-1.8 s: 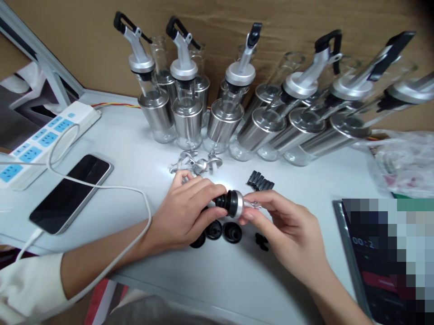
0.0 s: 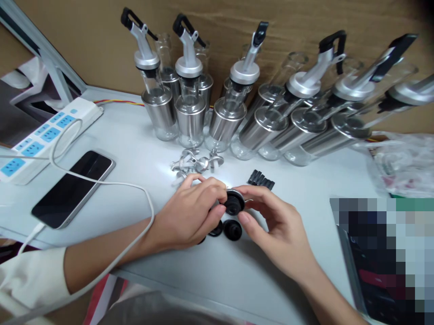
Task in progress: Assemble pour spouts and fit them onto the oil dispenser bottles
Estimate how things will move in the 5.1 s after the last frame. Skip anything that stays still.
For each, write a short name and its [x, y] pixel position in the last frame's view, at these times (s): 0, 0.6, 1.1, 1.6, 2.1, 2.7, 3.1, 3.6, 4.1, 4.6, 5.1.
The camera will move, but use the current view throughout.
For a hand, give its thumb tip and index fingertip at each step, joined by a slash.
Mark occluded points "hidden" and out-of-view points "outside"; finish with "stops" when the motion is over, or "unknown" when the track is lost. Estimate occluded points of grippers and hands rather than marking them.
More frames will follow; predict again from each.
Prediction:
silver pour spout with black ribbed stopper: [233, 200] [233, 195] [228, 201] [227, 208] [233, 203] [231, 195] [228, 198] [220, 197] [221, 202] [225, 209] [229, 209]
black spout lever: hidden hidden hidden hidden hidden hidden hidden [251, 191] [244, 202] [242, 206] [240, 208]
left hand: [221, 205]/[224, 208] [224, 209]/[226, 193] [220, 215]/[218, 205] [223, 220]/[215, 214] [223, 216]/[228, 203] [226, 213]/[239, 199] [226, 209]/[231, 203] [213, 203]/[225, 199] [208, 209]/[231, 197] [210, 214]/[242, 190] [212, 210]/[245, 191]
right hand: [237, 211]/[234, 196] [238, 214]/[237, 190] [235, 218]/[233, 202] [235, 221]/[235, 211] [235, 217]/[243, 212] [236, 208]/[235, 203] [242, 194]/[243, 188] [255, 199]/[255, 194] [253, 198]/[250, 194] [245, 201]/[243, 195] [240, 210]/[244, 199]

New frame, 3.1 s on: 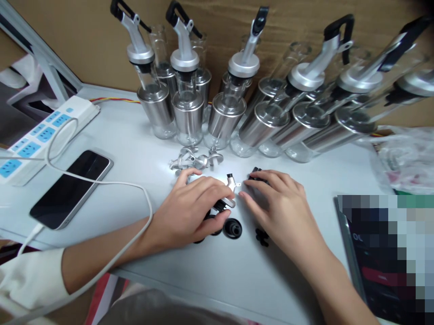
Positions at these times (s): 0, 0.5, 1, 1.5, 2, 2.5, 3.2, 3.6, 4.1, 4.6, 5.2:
silver pour spout with black ribbed stopper: [227, 197] [220, 196] [220, 201] [224, 208] [228, 208] [226, 207] [226, 208] [225, 207] [223, 218] [225, 227] [226, 232]
black spout lever: hidden [251, 189] [244, 201] [241, 205] [240, 207] [238, 203] [240, 201] [240, 200] [241, 211] [244, 220] [242, 227]
left hand: [225, 208]/[230, 202] [212, 202]/[224, 198] [207, 208]/[230, 195] [209, 213]/[241, 189] [211, 209]/[244, 190] [210, 207]/[238, 188] [212, 209]/[237, 190] [212, 211]/[238, 190] [209, 226]/[238, 203] [212, 230]/[251, 206] [220, 237]/[250, 213]
right hand: [242, 192]/[243, 186] [255, 198]/[255, 193] [253, 197]/[250, 192] [245, 199]/[243, 194] [240, 209]/[244, 198] [236, 211]/[243, 196] [237, 211]/[245, 197] [237, 208]/[243, 192] [241, 221]/[244, 201] [239, 228]/[255, 197] [238, 234]/[243, 197]

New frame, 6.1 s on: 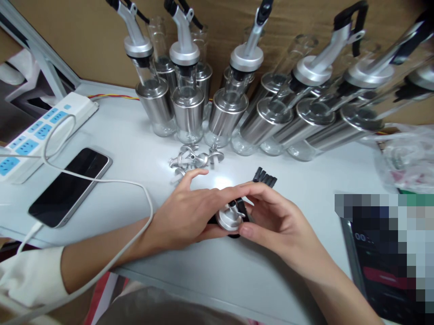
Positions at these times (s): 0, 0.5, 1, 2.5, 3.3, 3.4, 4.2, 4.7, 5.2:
silver pour spout with black ribbed stopper: [229, 218] [230, 218] [248, 218] [255, 215] [255, 215] [254, 215] [258, 224] [257, 224] [254, 220]
black spout lever: [241, 209] [239, 208] [233, 210] [232, 212] [233, 212] [232, 213] [245, 218] [245, 217] [242, 215]
left hand: [237, 229]/[244, 194] [240, 235]/[242, 197] [234, 214]/[231, 206] [227, 209]/[226, 213] [230, 212]/[225, 213] [231, 214]/[225, 213] [235, 213]/[230, 212] [231, 213]/[228, 216] [232, 210]/[229, 212]
right hand: [237, 223]/[236, 200] [233, 215]/[229, 213] [238, 211]/[233, 213] [247, 216]/[243, 218] [242, 213]/[243, 220] [240, 214]/[242, 221] [244, 201]/[245, 215] [239, 196]/[242, 211] [243, 200]/[243, 212]

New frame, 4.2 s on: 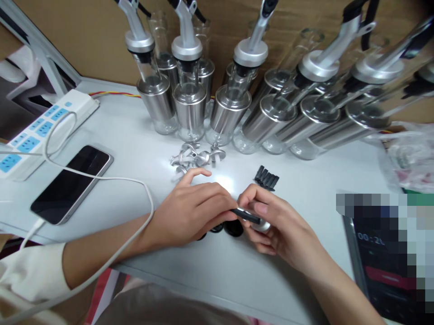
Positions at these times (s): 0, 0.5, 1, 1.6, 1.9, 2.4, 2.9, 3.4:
silver pour spout with black ribbed stopper: [260, 222] [259, 222] [256, 219] [254, 220] [254, 219] [261, 217] [260, 222] [269, 229]
black spout lever: [247, 216] [246, 215] [244, 213] [241, 211] [240, 210] [236, 212] [238, 223] [244, 223]
left hand: [237, 211]/[232, 210] [233, 210]/[230, 214] [234, 208]/[231, 210] [233, 208]/[229, 212] [234, 209]/[228, 212] [239, 215]/[235, 207] [242, 222]/[238, 220] [240, 225]/[234, 208]
right hand: [246, 199]/[247, 214] [241, 194]/[244, 210] [245, 198]/[245, 210] [244, 205]/[244, 212] [242, 203]/[247, 210] [242, 224]/[248, 213] [234, 230]/[246, 213] [239, 230]/[238, 205]

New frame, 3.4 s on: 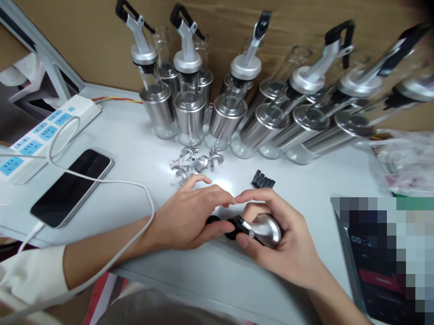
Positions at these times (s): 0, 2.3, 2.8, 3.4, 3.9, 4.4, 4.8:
silver pour spout with black ribbed stopper: [264, 231] hidden hidden hidden hidden [300, 109] [276, 114]
black spout lever: [241, 226] hidden hidden hidden hidden [335, 54] [298, 70]
glass oil bottle with steel sleeve: hidden hidden hidden [227, 218] [225, 217] [224, 216] [217, 206]
left hand: [237, 227]/[232, 211] [209, 230]/[243, 234] [215, 285]/[216, 160] [230, 274]/[235, 231] [221, 281]/[224, 215] [230, 265]/[224, 189] [220, 244]/[216, 187]

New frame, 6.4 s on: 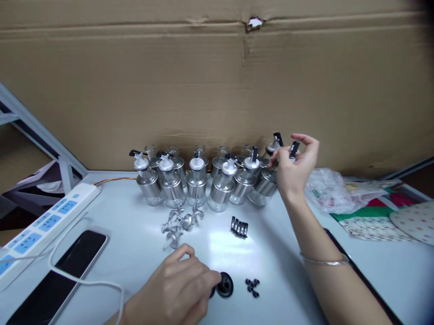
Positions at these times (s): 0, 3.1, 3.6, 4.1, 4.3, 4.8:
silver pour spout with black ribbed stopper: [286, 159] [273, 146] stops
black spout lever: [294, 150] [279, 137] stops
glass oil bottle with steel sleeve: [273, 172] [264, 167] stops
bare silver spout body: hidden [196, 234] [196, 241] [200, 250] [200, 255] [212, 250]
left hand: [197, 282]/[227, 283] [185, 235]/[191, 227] [187, 237]/[192, 228] [193, 242]/[199, 236] [195, 245]/[200, 243] [213, 268]/[209, 247]

